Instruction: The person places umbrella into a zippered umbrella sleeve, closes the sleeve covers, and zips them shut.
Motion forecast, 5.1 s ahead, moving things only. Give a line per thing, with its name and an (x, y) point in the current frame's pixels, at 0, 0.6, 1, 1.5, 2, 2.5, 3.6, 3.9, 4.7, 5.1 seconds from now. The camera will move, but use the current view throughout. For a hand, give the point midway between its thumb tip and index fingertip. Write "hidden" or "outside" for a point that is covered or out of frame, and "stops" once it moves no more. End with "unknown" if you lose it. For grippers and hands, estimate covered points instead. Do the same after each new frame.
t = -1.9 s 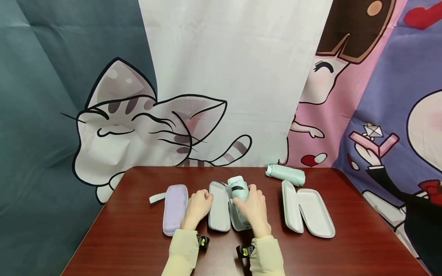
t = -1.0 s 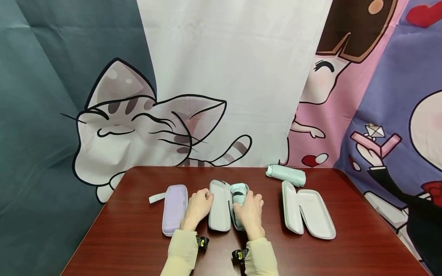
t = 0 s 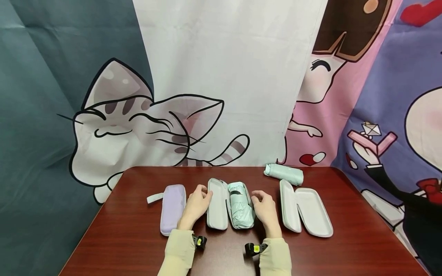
mint green zippered case: (227, 205) (227, 205) (227, 205) (227, 205) (227, 203) (231, 202) (239, 204) stops
left hand: (209, 192) (210, 190) (212, 190) (215, 189) (222, 187) (229, 188) (243, 198) (243, 199) (243, 203) (238, 200)
right hand: (252, 196) (252, 206) (250, 206) (251, 209) (251, 210) (251, 209) (250, 210) (250, 210) (244, 198) (236, 198)

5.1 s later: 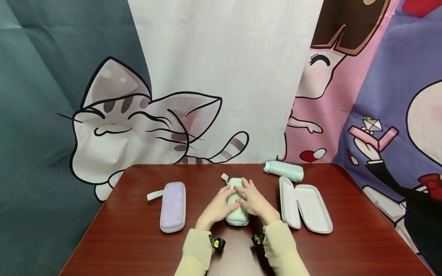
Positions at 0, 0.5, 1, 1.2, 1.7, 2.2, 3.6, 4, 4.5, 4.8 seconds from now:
left hand: (237, 197) (226, 194) (224, 197) (225, 198) (223, 202) (224, 209) (215, 222) stops
right hand: (235, 195) (232, 199) (238, 203) (242, 204) (241, 205) (241, 207) (234, 204) (232, 202) (234, 202) (239, 194)

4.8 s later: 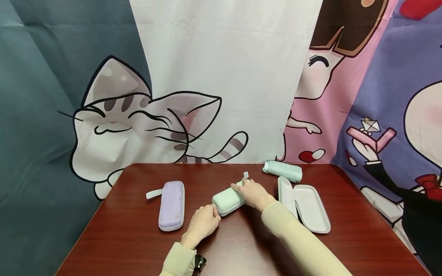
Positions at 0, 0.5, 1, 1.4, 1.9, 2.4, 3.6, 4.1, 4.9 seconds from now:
left hand: (215, 220) (216, 218) (218, 213) (221, 212) (220, 212) (220, 212) (223, 211) (226, 212) (230, 217)
right hand: (238, 193) (239, 194) (238, 194) (237, 196) (236, 202) (233, 194) (233, 195) (230, 192) (230, 191)

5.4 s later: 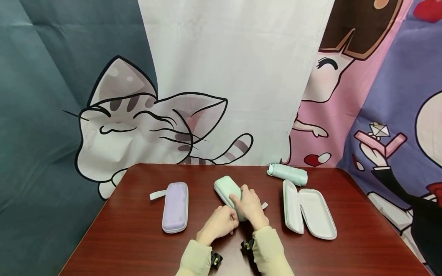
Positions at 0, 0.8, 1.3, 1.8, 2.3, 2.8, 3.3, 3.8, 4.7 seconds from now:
left hand: (235, 226) (239, 229) (236, 229) (224, 220) (215, 212) (212, 210) (212, 210) (210, 209) (210, 201)
right hand: (235, 194) (235, 192) (228, 193) (241, 192) (242, 195) (241, 199) (242, 201) (240, 204) (240, 205)

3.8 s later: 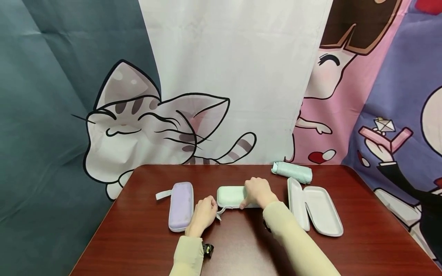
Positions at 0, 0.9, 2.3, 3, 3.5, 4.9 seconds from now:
left hand: (215, 208) (214, 200) (224, 193) (226, 190) (239, 184) (291, 200)
right hand: (245, 203) (244, 203) (239, 200) (243, 199) (263, 178) (295, 167)

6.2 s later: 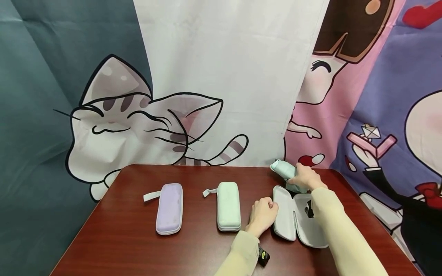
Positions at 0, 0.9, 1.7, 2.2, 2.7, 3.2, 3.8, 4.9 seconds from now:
white zippered case: (297, 217) (290, 211) (289, 210) (289, 210) (288, 210) (289, 209) (289, 210) (300, 210)
folded mint umbrella: (289, 176) (303, 189) (302, 209) (301, 208) (300, 210) (301, 211) (301, 211) hidden
left hand: (274, 208) (269, 206) (270, 206) (270, 206) (270, 205) (272, 202) (281, 202) (313, 216)
right hand: (293, 177) (306, 189) (307, 210) (305, 207) (306, 209) (313, 208) (313, 210) (312, 211)

